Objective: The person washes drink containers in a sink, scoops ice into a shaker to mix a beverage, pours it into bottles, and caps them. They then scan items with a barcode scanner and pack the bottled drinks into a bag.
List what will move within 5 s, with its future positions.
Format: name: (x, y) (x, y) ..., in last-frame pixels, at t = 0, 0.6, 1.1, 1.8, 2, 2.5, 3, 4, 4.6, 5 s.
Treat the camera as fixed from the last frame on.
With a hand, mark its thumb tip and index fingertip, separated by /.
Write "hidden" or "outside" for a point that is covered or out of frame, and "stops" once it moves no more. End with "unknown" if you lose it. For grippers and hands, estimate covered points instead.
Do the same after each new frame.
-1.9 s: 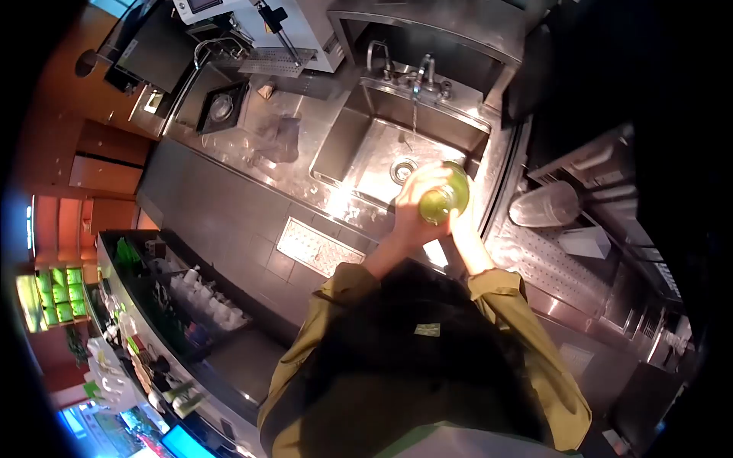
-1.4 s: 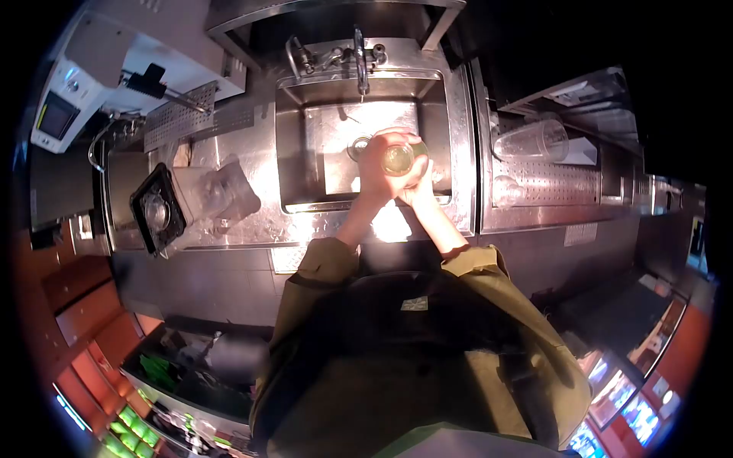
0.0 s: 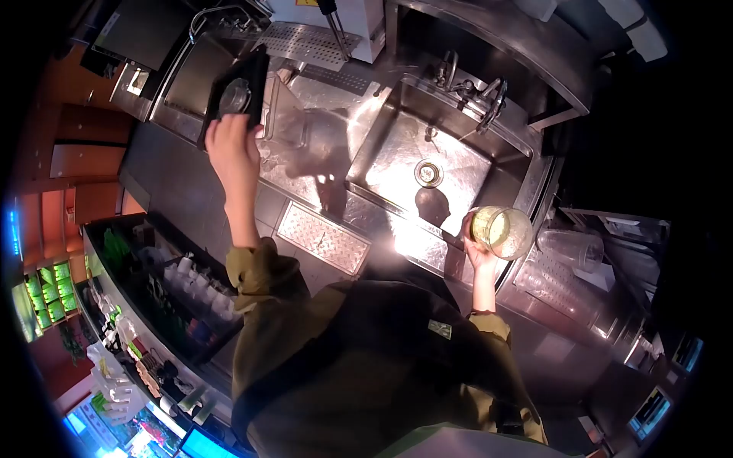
clear plastic shaker cup: (497, 230) (507, 252) (505, 282) (522, 406) (526, 418) (560, 425) (599, 410) (612, 388) (609, 361) (618, 329)
clear blender jar: (286, 124) (286, 124) (267, 116) (545, 369) (593, 383) (640, 350) (651, 328) stops
black square blender lid: (235, 97) (342, 113) (349, 115) stops
left hand: (255, 130)/(253, 122) (338, 148)/(335, 129) (231, 139)/(219, 132) (543, 391)/(558, 377) (595, 392)/(604, 385) (640, 352)/(643, 348) (646, 338)/(647, 332) (652, 379)/(658, 379) (598, 333)/(597, 328) (605, 296)/(603, 276)
right hand: (500, 228)/(481, 215) (514, 249)/(498, 233) (510, 273)/(500, 260) (530, 406)/(536, 400) (529, 420)/(537, 413) (563, 423)/(568, 419) (601, 410)/(604, 403) (614, 384)/(613, 379) (614, 357)/(606, 354) (629, 323)/(623, 316)

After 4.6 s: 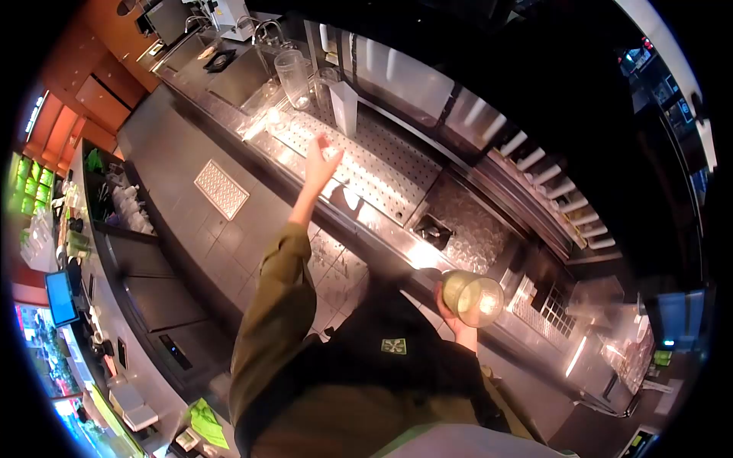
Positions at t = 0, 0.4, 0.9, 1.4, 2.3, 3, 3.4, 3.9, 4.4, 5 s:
clear plastic shaker cup: (471, 297) (424, 183) (397, 136) (392, 137) (400, 137) (404, 131) (404, 130) (404, 128) (396, 135) (276, 92)
tall square clear bottle: (344, 108) (349, 108) (334, 120) (329, 121) (343, 133) (344, 127) (344, 128) (345, 132) (338, 128) (223, 90)
left hand: (345, 153)/(326, 134) (354, 118)/(338, 94) (327, 130)/(334, 97) (325, 127)/(329, 99) (338, 142)/(339, 109) (336, 137)/(342, 106) (337, 139)/(342, 106) (337, 143)/(342, 110) (332, 139)/(334, 106) (213, 100)/(217, 80)
right hand: (479, 285)/(456, 277) (447, 172)/(429, 164) (435, 128)/(429, 123) (427, 130)/(422, 125) (437, 127)/(435, 126) (439, 120)/(437, 120) (441, 115)/(438, 119) (444, 110)/(441, 115) (433, 122)/(426, 121) (273, 85)/(269, 95)

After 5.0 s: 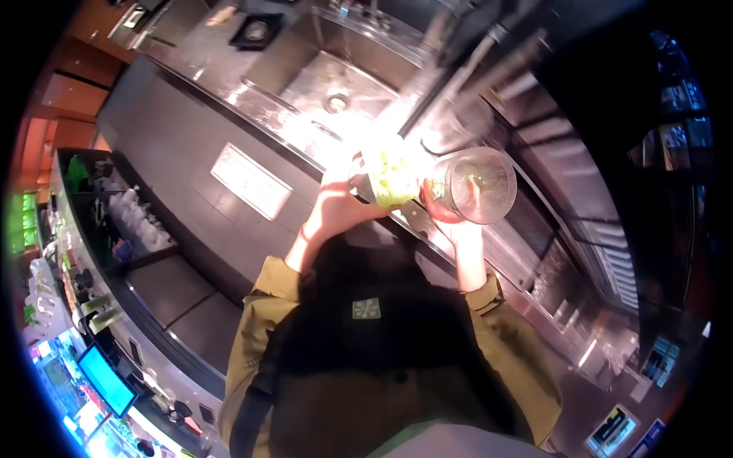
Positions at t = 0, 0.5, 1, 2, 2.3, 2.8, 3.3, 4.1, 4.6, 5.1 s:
clear plastic shaker cup: (471, 187) (348, 65) (329, 106) hidden hidden hidden hidden hidden hidden hidden
tall square clear bottle: (387, 175) (222, 35) (239, 11) (69, 194) (73, 284) (102, 327) stops
left hand: (392, 216)/(375, 154) (224, 46)/(210, 18) (237, 18)/outside (74, 197)/(62, 197) (77, 281)/(70, 289) (103, 321)/(104, 337) (104, 322)/(106, 336) (100, 220)/(109, 227) (100, 203)/(106, 206) (51, 228)/(54, 237)
right hand: (473, 180)/(441, 170) (365, 74)/(350, 74) (345, 98)/(331, 101) (167, 105)/(167, 100) (127, 181)/(128, 180) (88, 232)/(87, 233) (75, 252)/(74, 251) (56, 217)/(54, 225) (51, 219)/(49, 223) (52, 228)/(54, 236)

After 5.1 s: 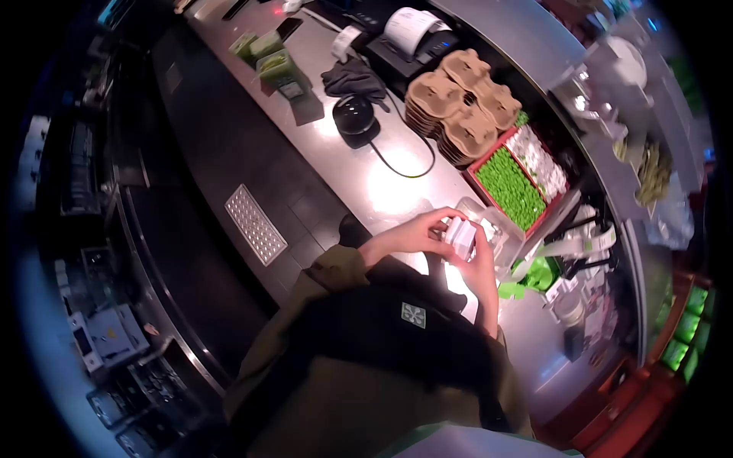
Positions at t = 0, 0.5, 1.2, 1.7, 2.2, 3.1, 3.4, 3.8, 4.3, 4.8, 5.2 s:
white square bottle cap: (464, 238) (323, 80) (259, 52) (250, 63) (254, 63) (258, 62) (259, 63) (263, 63) (269, 61) (269, 62) (261, 65)
white square bottle cap: (454, 232) (393, 181) stops
left hand: (450, 253)/(465, 222) (375, 183)/(367, 153) (295, 82)/(267, 66) (290, 81)/(263, 63) (287, 76)/(259, 57) (291, 80)/(267, 61) (284, 80)/(266, 60) (278, 75)/(268, 60) (288, 79)/(263, 61) (280, 69)/(256, 56) (285, 72)/(263, 56)
right hand: (444, 250)/(461, 225) (350, 102)/(360, 76) (275, 54)/(292, 44) (265, 64)/(276, 51) (268, 63)/(273, 51) (270, 63)/(273, 51) (268, 63)/(275, 51) (267, 62)/(275, 50) (265, 61)/(280, 49) (263, 64)/(281, 48) (259, 66)/(275, 50)

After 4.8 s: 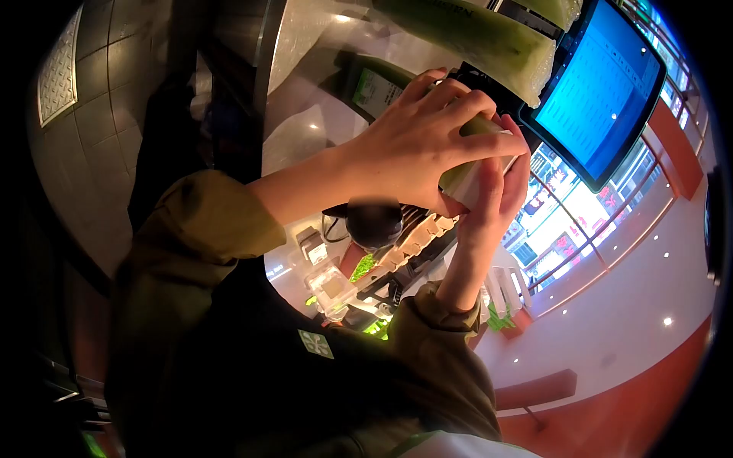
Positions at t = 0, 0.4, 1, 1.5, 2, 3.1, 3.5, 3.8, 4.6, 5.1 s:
tall square clear bottle: (481, 40) (481, 40) (481, 40) (481, 40) (481, 40) (481, 40) (481, 40) (481, 40) (510, 69) (509, 73)
tall square clear bottle: (429, 132) (432, 135) (431, 140) (432, 119) (418, 134) (409, 167) (412, 179) (417, 173) stops
white square bottle cap: (490, 169) (491, 170) (488, 169) (498, 166) (475, 181) (455, 204) (454, 216) stops
white square bottle cap: (313, 247) (313, 247) (313, 247) (313, 247) hidden (311, 246) (323, 255) (536, 200) (511, 92) (518, 94)
left hand: (465, 200)/(523, 148) (452, 197)/(513, 145) (461, 194)/(512, 147) (443, 189)/(532, 146) (450, 204)/(497, 172) (433, 218)/(474, 201) (424, 234)/(481, 207) (462, 106)/(498, 31) (507, 100)/(538, 46) (495, 107)/(537, 48)
right hand: (493, 156)/(505, 121) (491, 148)/(507, 116) (484, 156)/(514, 121) (496, 175)/(552, 148) (367, 241)/(408, 229) (317, 275)/(342, 266) (331, 293)/(354, 271) (544, 264)/(588, 234) (537, 92)/(557, 90) (540, 85)/(556, 67)

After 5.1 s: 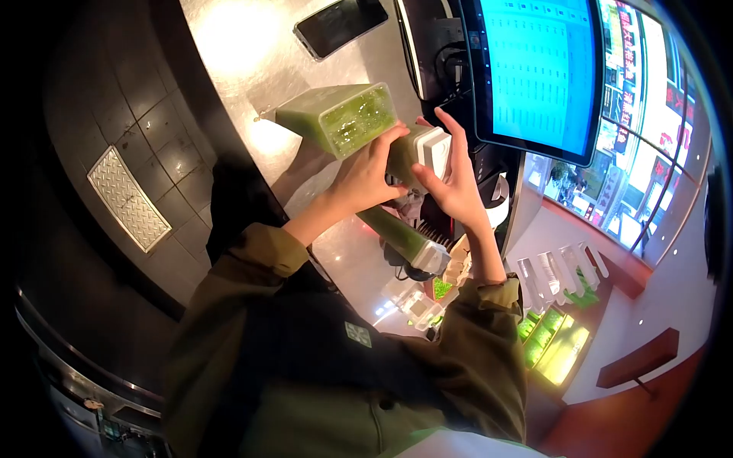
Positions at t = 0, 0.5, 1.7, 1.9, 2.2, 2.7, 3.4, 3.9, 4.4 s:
tall square clear bottle: (404, 157) (408, 163) (408, 164) (405, 165) (407, 166) (394, 164) (380, 162) (390, 166) (387, 160)
white square bottle cap: (433, 153) (431, 140) (434, 132) (427, 128) (428, 144) (393, 166) (370, 164) (376, 160) (394, 156)
left hand: (408, 188)/(405, 128) (426, 194)/(431, 134) (425, 190)/(436, 136) (422, 190)/(435, 137) (423, 192)/(430, 131) (401, 181)/(416, 129) (426, 188)/(417, 131) (425, 178)/(418, 136) (429, 185)/(423, 137)
right hand: (415, 166)/(440, 118) (411, 167)/(429, 118) (413, 166)/(429, 115) (411, 167)/(430, 115) (412, 167)/(433, 114) (411, 179)/(441, 129) (417, 114)/(406, 110) (424, 114)/(413, 113) (415, 174)/(439, 129)

